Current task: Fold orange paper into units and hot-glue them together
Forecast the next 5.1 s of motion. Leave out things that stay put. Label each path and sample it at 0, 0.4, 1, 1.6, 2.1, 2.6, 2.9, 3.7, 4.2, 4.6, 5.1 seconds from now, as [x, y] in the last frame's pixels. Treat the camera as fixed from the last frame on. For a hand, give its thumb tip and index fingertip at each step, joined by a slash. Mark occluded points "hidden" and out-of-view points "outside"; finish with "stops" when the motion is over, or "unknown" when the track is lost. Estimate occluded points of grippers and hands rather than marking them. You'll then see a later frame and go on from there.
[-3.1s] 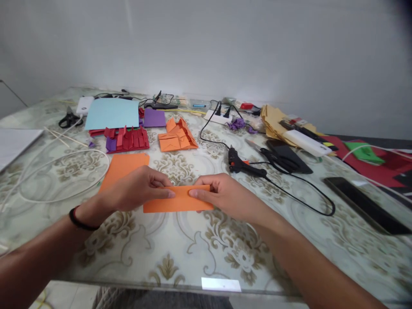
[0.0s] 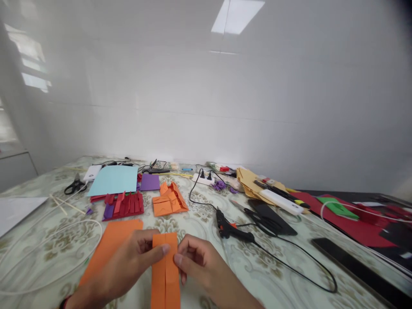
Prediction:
folded orange paper strip: [165, 273] [166, 268] [164, 264] [157, 260] [163, 264] [164, 274] [164, 270] [167, 300] [172, 286] [169, 294] [172, 279]
left hand: [175, 245]/[173, 263] [182, 256]/[178, 275] [182, 259]/[176, 294] [175, 250]/[167, 275] [175, 260]/[168, 289] [176, 272]/[169, 299] [176, 259]/[170, 277] [166, 253]/[172, 254] [174, 261]/[176, 247] [175, 254]/[164, 263] [177, 267]/[179, 265]
right hand: [171, 253]/[179, 262] [172, 250]/[180, 258] [166, 270]/[174, 271] [193, 226]/[195, 237] [169, 266]/[176, 265] [189, 237]/[193, 242] [175, 254]/[182, 256] [184, 259]/[179, 259] [182, 252]/[176, 252] [175, 256]/[180, 253] [178, 253]/[183, 252]

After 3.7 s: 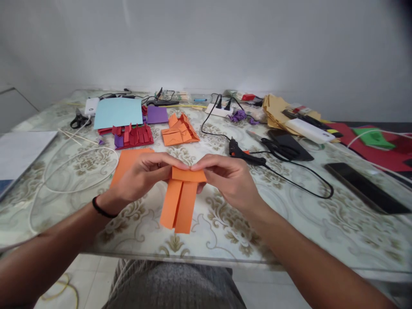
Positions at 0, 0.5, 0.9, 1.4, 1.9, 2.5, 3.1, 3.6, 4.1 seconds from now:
folded orange paper strip: [181, 197] [184, 189] [182, 194] [184, 185] [183, 180] [180, 182] [185, 183] [179, 183] [189, 172]
left hand: [177, 167]/[183, 168] [186, 172]/[188, 164] [186, 168]/[176, 176] [188, 177]/[190, 177] [187, 172]/[187, 174] [188, 173]/[185, 181] [194, 181]/[183, 190] [187, 173]/[184, 161] unknown
right hand: [196, 171]/[191, 171] [194, 167]/[187, 167] [187, 169]/[191, 168] [189, 167]/[195, 167] [188, 168]/[193, 168] [186, 172]/[189, 170] [190, 162]/[197, 170] [192, 162]/[198, 168] [197, 163]/[197, 161]

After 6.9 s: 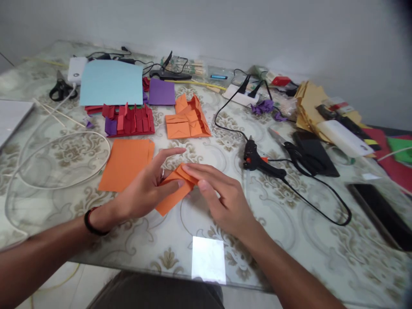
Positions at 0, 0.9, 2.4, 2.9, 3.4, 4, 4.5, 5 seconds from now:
folded orange paper strip: [176, 189] [181, 200] [181, 200] [180, 201] [181, 200] [180, 200] [176, 191] [174, 188]
left hand: [183, 180]/[186, 153] [186, 199]/[197, 175] [190, 193]/[167, 202] [190, 194]/[176, 208] [189, 191]/[167, 203] [188, 197]/[162, 197] [185, 184]/[159, 192] [185, 181]/[159, 189]
right hand: [199, 181]/[182, 168] [187, 196]/[196, 189] [191, 185]/[196, 193] [189, 185]/[195, 194] [192, 182]/[192, 191] [193, 184]/[192, 190] [185, 188]/[194, 198] [190, 181]/[189, 189]

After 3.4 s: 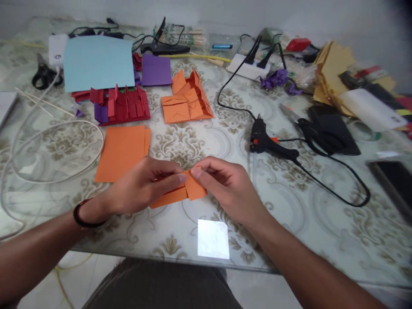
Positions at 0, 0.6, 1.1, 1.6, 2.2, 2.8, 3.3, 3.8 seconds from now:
folded orange paper strip: [179, 189] [179, 189] [174, 179] [171, 176] [173, 182] [176, 194] [176, 200] [175, 195]
left hand: [187, 178]/[164, 193] [187, 185]/[158, 187] [183, 172]/[155, 182] [182, 168]/[154, 179] [183, 174]/[153, 180] [186, 185]/[168, 195] [186, 180]/[160, 190] [186, 185]/[161, 189]
right hand: [190, 169]/[191, 179] [192, 170]/[191, 178] [183, 175]/[193, 186] [188, 168]/[188, 177] [185, 170]/[189, 175] [184, 176]/[193, 187] [188, 175]/[195, 188] [186, 175]/[198, 190]

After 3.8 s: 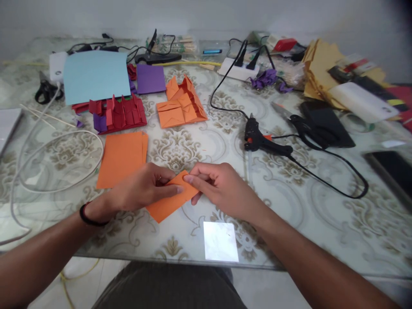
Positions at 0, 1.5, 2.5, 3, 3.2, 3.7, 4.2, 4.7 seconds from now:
folded orange paper strip: [173, 197] [173, 181] [171, 196] [172, 202] [172, 204] [174, 200] [171, 206] [173, 191]
left hand: [183, 187]/[160, 192] [182, 171]/[176, 185] [182, 183]/[156, 190] [183, 190]/[159, 198] [183, 191]/[157, 196] [182, 186]/[166, 200] [177, 194]/[161, 202] [179, 177]/[171, 191]
right hand: [182, 177]/[194, 191] [184, 176]/[195, 187] [184, 178]/[195, 188] [183, 180]/[191, 189] [184, 181]/[190, 190] [187, 181]/[191, 189] [194, 194]/[195, 195] [190, 177]/[194, 181]

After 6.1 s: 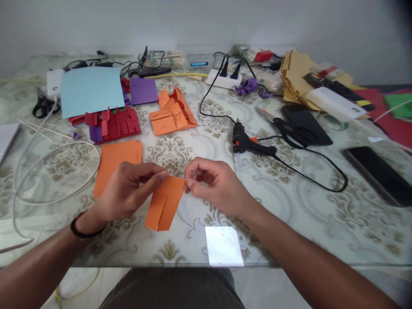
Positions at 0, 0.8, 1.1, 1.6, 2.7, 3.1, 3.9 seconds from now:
folded orange paper strip: [165, 203] [171, 206] [173, 211] [174, 207] [177, 196] [184, 202] [186, 166]
left hand: [167, 175]/[164, 186] [176, 187]/[174, 189] [172, 193]/[173, 192] [175, 189]/[178, 190] [181, 192]/[162, 201] [177, 186]/[175, 194] [176, 180]/[168, 164]
right hand: [186, 184]/[189, 184] [179, 191]/[181, 191] [182, 196]/[182, 194] [183, 191]/[184, 190] [177, 180]/[182, 183] [177, 192]/[181, 192] [184, 167]/[185, 170]

